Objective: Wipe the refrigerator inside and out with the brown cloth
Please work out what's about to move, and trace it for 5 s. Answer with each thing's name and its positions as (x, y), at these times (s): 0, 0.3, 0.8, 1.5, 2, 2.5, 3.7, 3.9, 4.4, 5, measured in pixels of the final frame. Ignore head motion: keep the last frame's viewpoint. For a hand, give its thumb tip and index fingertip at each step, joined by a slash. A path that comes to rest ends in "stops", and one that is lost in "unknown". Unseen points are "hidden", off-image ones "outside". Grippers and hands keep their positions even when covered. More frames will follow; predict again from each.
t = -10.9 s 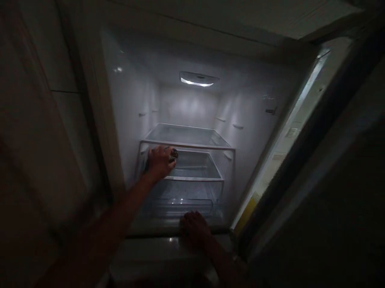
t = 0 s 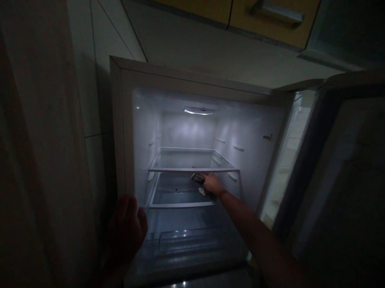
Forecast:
brown patterned cloth: (202, 182) (183, 178) (177, 191) (162, 184) (200, 184) (154, 195) (166, 182) (168, 180) (212, 184) (163, 204)
right hand: (200, 178)/(200, 176) (178, 179)/(180, 175) (178, 195)/(175, 183) (158, 187)/(158, 179) (197, 178)/(197, 175) (150, 193)/(153, 182) unknown

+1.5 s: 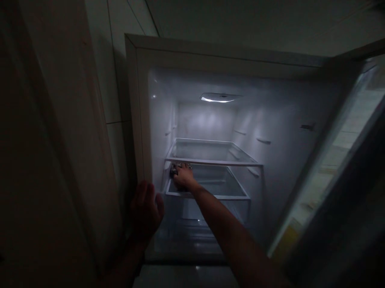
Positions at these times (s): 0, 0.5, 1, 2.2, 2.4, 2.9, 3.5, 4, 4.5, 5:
brown patterned cloth: (178, 174) (215, 177) (170, 184) (182, 172) (183, 171) (229, 179) (178, 193) (220, 151) (196, 145) (190, 142)
right hand: (174, 176)/(174, 169) (213, 171)/(213, 168) (167, 182)/(169, 171) unknown

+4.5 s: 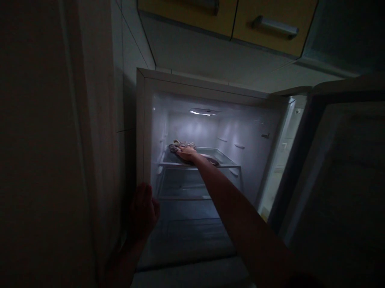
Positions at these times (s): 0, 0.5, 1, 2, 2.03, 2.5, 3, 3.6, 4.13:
brown patterned cloth: (185, 150) (180, 148) (175, 145) (168, 148) (168, 148) (169, 116) (171, 143) (229, 154) (233, 140)

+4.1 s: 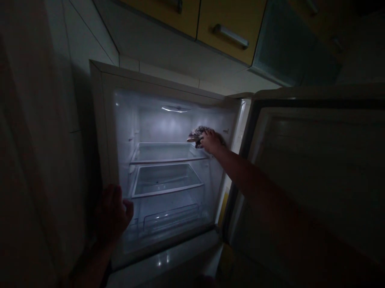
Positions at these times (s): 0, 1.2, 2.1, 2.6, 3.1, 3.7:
brown patterned cloth: (203, 136) hidden hidden (189, 141) (186, 136) (155, 138)

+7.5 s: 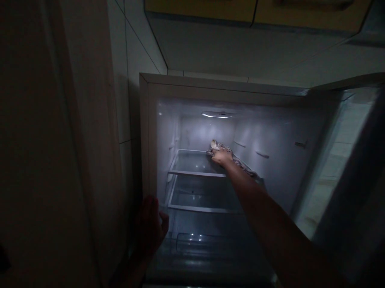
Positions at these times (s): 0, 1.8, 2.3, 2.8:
brown patterned cloth: (219, 152) (221, 149) (184, 153) (216, 149)
right hand: (213, 157)/(211, 152) (207, 154)/(213, 151) (178, 165)/(178, 158) (209, 155)/(212, 151)

